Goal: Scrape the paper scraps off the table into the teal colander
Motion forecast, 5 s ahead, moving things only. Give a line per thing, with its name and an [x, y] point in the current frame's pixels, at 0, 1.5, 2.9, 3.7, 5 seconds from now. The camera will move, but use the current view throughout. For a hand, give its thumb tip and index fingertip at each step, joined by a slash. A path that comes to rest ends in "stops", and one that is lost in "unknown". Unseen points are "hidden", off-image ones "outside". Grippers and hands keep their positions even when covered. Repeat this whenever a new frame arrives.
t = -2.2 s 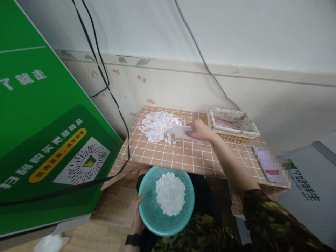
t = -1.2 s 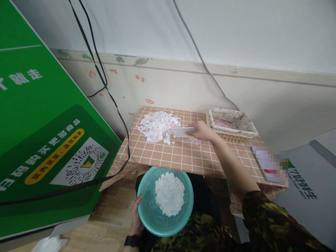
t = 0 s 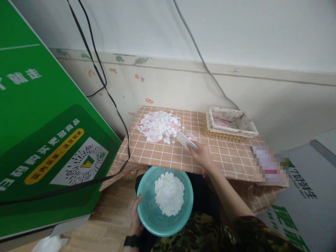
white plastic scraper: [186, 142] [179, 135] [182, 141] [178, 151] [173, 134]
right hand: [190, 146]/[188, 143] [181, 137]/[179, 135] [184, 143]/[182, 143] [180, 153]/[177, 152] [178, 135]/[177, 135]

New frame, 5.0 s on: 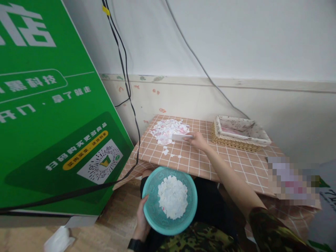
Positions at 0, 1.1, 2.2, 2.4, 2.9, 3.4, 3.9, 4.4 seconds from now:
teal plastic colander: [170, 201] [164, 194] [164, 194] [164, 194] [164, 194] [164, 194] [166, 196] [168, 196]
white plastic scraper: [182, 138] [179, 139] [179, 139] [179, 142] [182, 143] [183, 142] [183, 145] [181, 142]
right hand: [186, 139]/[185, 139] [182, 139]/[184, 141] [181, 140]/[184, 141] [182, 142]/[185, 143] [184, 142]/[187, 144] [185, 143]/[187, 145] [185, 146]/[184, 148] [182, 144]/[180, 144]

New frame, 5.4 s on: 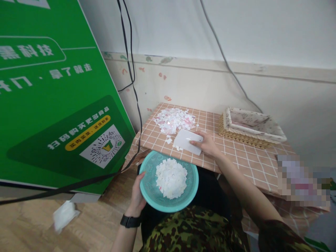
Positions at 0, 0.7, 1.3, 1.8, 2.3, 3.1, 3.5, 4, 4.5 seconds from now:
teal plastic colander: [169, 181] [165, 181] [164, 182] [163, 179] [161, 179] [161, 178] [165, 183] [168, 185] [168, 184]
white plastic scraper: [188, 141] [182, 137] [187, 137] [179, 145] [182, 135] [170, 149] [190, 126] [185, 122] [185, 123]
left hand: [147, 174]/[151, 172] [145, 173]/[148, 172] [142, 174]/[146, 172] [141, 170]/[145, 168] [140, 171]/[143, 170] [139, 171]/[143, 169] [145, 176]/[148, 175] [148, 180]/[150, 179] [148, 179]/[151, 178]
right hand: [191, 142]/[191, 135] [186, 136]/[185, 132] [189, 136]/[190, 131] [181, 144]/[181, 137] [186, 134]/[185, 129] [173, 147]/[171, 142] [192, 125]/[192, 120] [189, 122]/[186, 115] [189, 123]/[186, 117]

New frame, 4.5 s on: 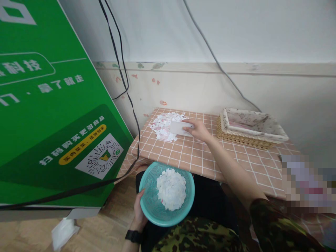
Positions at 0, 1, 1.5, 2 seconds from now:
white plastic scraper: [181, 128] [191, 132] stops
right hand: [185, 128]/[181, 122] [192, 130]/[189, 125] stops

